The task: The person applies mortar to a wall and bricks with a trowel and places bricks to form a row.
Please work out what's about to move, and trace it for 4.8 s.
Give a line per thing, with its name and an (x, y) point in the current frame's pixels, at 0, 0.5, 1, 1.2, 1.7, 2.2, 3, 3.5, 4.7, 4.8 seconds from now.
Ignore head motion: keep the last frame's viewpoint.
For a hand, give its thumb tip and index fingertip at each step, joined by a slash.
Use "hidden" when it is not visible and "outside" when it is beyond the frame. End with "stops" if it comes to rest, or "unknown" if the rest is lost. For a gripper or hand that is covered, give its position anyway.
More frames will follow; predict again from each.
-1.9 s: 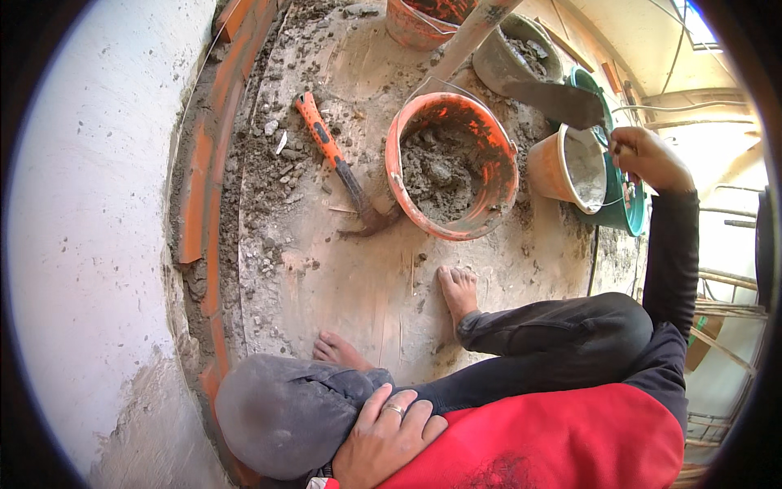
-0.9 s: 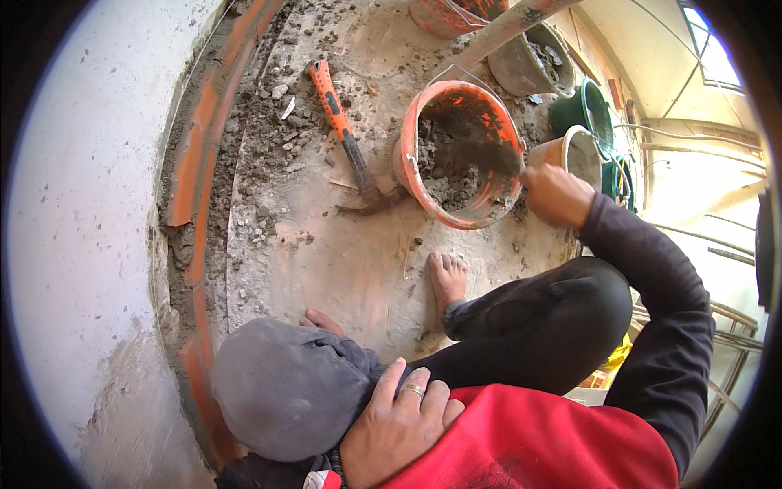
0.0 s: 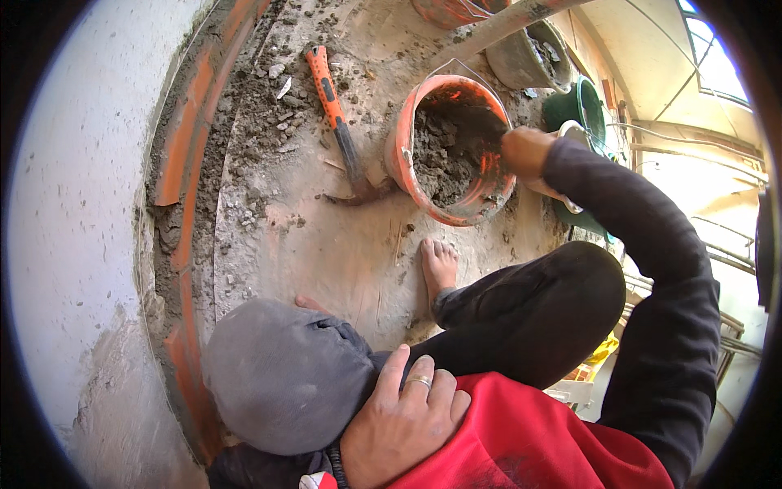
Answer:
metal trowel with wooden handle: (484, 127) (487, 140) (464, 110) (453, 124) (452, 140) (457, 155) (442, 184) (445, 177) (484, 151) (462, 168)
orange bucket of mortar: (453, 150) (453, 150) (453, 150) (453, 150) (453, 150) (453, 150) (453, 150) (438, 172) (428, 168) (442, 173)
left hand: (453, 414)/(445, 401) (448, 418)/(440, 409) (446, 413)/(439, 404) (449, 416)/(440, 404) (456, 417)/(447, 402) (455, 406)/(462, 388) (361, 164)/(363, 159) (394, 144)/(396, 123) (386, 144)/(391, 122) (393, 145)/(397, 123)
right hand: (523, 164)/(525, 163) (528, 176)/(529, 177) (515, 140)/(518, 137) (505, 155)/(510, 153) (510, 178)/(515, 173) (513, 182)/(520, 185) (490, 191)/(507, 193) (482, 206)/(493, 199) (548, 192)/(544, 188) (507, 194)/(503, 189)

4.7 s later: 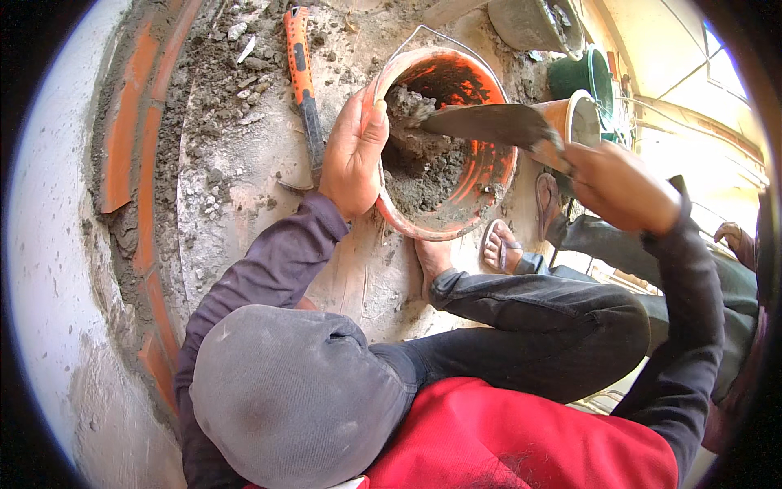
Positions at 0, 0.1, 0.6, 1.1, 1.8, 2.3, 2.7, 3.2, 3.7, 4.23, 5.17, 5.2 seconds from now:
metal trowel with wooden handle: (503, 125) (475, 142) (481, 141) (531, 193) (491, 196) (521, 126) (465, 199) (473, 180) (467, 185) (497, 135) hidden hidden
orange bucket of mortar: (440, 144) (455, 149) (455, 153) (446, 155) (447, 149) (441, 150) (445, 151) (455, 153) (450, 151) (447, 154) (432, 164) (432, 164)
left hand: (385, 110)/(392, 82) (394, 111)/(400, 84) (394, 107)/(404, 83) (398, 110)/(409, 87) (398, 114)/(406, 89) (391, 114)/(402, 92) (387, 111)/(398, 87) (392, 115)/(403, 91) (404, 115)/(413, 94) (402, 123)/(383, 101) (327, 346)/(349, 350) (333, 351)/(352, 356)
right hand: (575, 183)/(571, 177) (526, 177)/(521, 171) (527, 180)/(531, 179) (584, 224)/(604, 226) (534, 220)/(544, 213) (576, 179)/(582, 174) (486, 220)/(492, 220) (547, 203)/(551, 231) (512, 204)/(536, 213) (568, 173)/(569, 165) (517, 182)/(515, 170) (521, 176)/(519, 163)

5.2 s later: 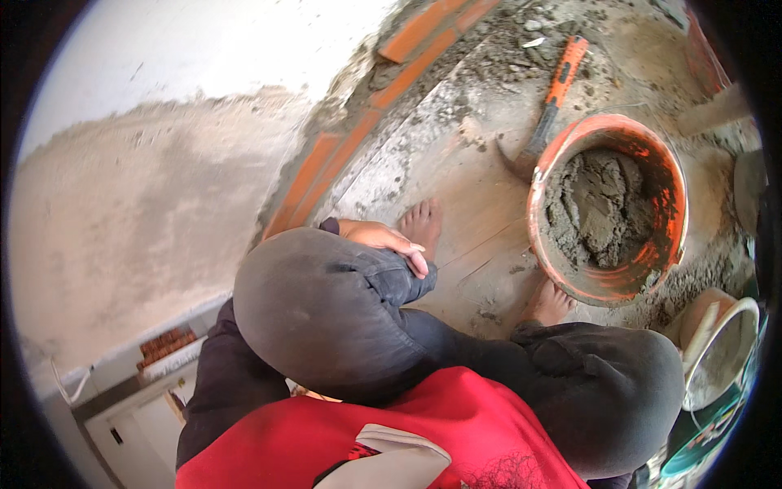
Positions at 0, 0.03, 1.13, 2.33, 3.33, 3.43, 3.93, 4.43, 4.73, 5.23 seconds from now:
metal trowel with wooden handle: hidden hidden (394, 188) (386, 168) (351, 77) (349, 81) (336, 99) (337, 94) (337, 96) (312, 110)
left hand: (414, 249)/(422, 273) (413, 255)/(419, 279) (366, 305)/(379, 305) (300, 192)/(336, 182) (304, 189)/(331, 192) (307, 183)/(333, 185) (300, 175)/(329, 163) (304, 170)/(328, 158) (310, 166)/(335, 151) (313, 159)/(328, 149)
right hand: (651, 327)/(659, 314) (658, 322)/(666, 309) (481, 226)/(455, 194) (407, 226)/(424, 209) (383, 83)/(397, 65) (379, 84)/(393, 65) (369, 97)/(384, 79) (368, 89)/(380, 70) (369, 94)/(382, 77) (341, 108)/(350, 91)

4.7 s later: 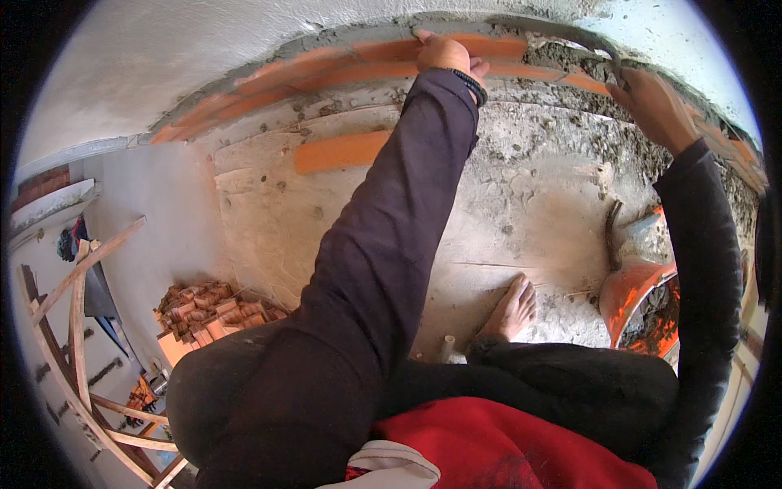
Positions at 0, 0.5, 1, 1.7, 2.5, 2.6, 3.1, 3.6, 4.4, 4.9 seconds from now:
metal trowel with wooden handle: (565, 32) (566, 23) (560, 31) (570, 35) (565, 43) (573, 36) (562, 56) (572, 50) (556, 54) (530, 50)
orange brick with mortar-coated side: (474, 45) (474, 45) (474, 45) (474, 45) (474, 45) (474, 45) (471, 46) (469, 47) (445, 65) (471, 128)
left hand: (412, 35)/(443, 47) (410, 30)/(424, 35) (395, 34)/(426, 44) (424, 32)/(431, 43) (411, 30)/(433, 46) (411, 30)/(437, 47) (412, 31)/(438, 46) (423, 35)/(438, 48) (429, 52)/(442, 66) (469, 120)/(480, 117)
right hand: (611, 82)/(625, 85) (614, 74)/(626, 74) (597, 70)/(616, 72) (605, 90)/(619, 95) (602, 99)/(623, 104) (606, 96)/(627, 102) (594, 121)/(610, 128) (607, 111)/(623, 112) (605, 121)/(619, 121) (574, 106)/(590, 109)

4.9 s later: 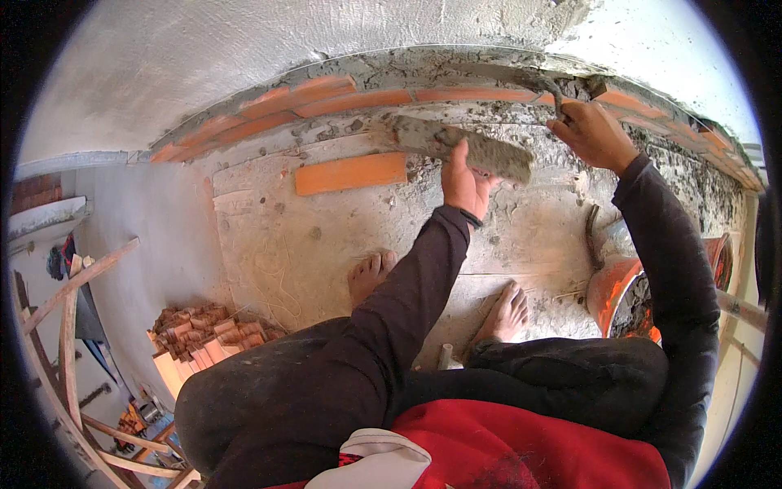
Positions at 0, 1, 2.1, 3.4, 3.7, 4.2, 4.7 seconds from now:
metal trowel with wooden handle: (513, 76) (443, 76) (541, 151) (423, 73) (422, 82) (426, 69) (421, 76)
orange brick with mortar-coated side: (462, 149) (465, 197) stops
left hand: (461, 141)/(469, 139) (464, 210)/(445, 224) (193, 146)/(186, 151) (349, 95)/(370, 93) (363, 93)/(373, 97) (357, 92)/(372, 88) (372, 98)/(385, 93)
right hand: (553, 123)/(567, 125) (493, 116)/(508, 114) (585, 208)/(600, 222) (464, 104)/(481, 102) (466, 114)/(483, 112) (468, 104)/(484, 106) (469, 111)/(481, 105)

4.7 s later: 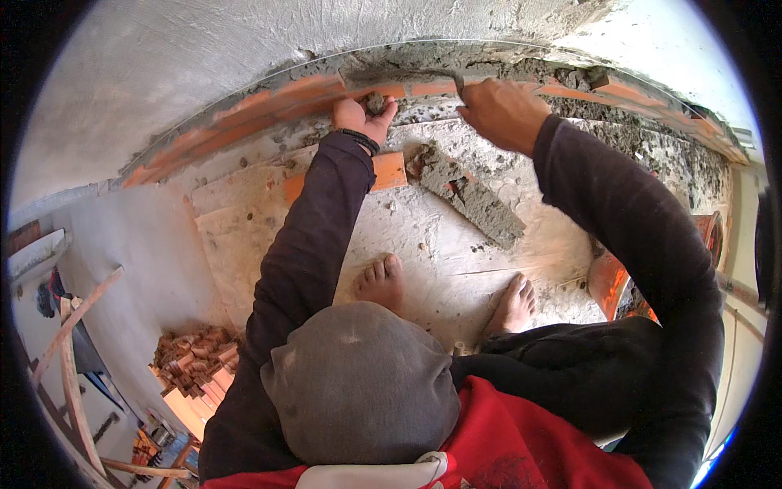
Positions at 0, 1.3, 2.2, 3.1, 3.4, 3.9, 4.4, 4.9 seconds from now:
metal trowel with wooden handle: (413, 72) (567, 241) hidden (526, 222) (521, 207) (517, 226) (546, 230) (565, 218)
left hand: (355, 96)/(367, 89) (536, 155)/(521, 163) (566, 184)/(557, 177) (601, 142)/(585, 122) (446, 74)/(427, 80) (411, 62)/(419, 86) (453, 148)/(456, 171) (392, 264)/(421, 279)
right hand: (468, 109)/(479, 101) (556, 293)/(548, 301) (509, 277)/(502, 269) (493, 267)/(489, 253) (482, 264)/(479, 248) (495, 282)/(488, 269) (538, 283)/(524, 292) (557, 274)/(543, 276)

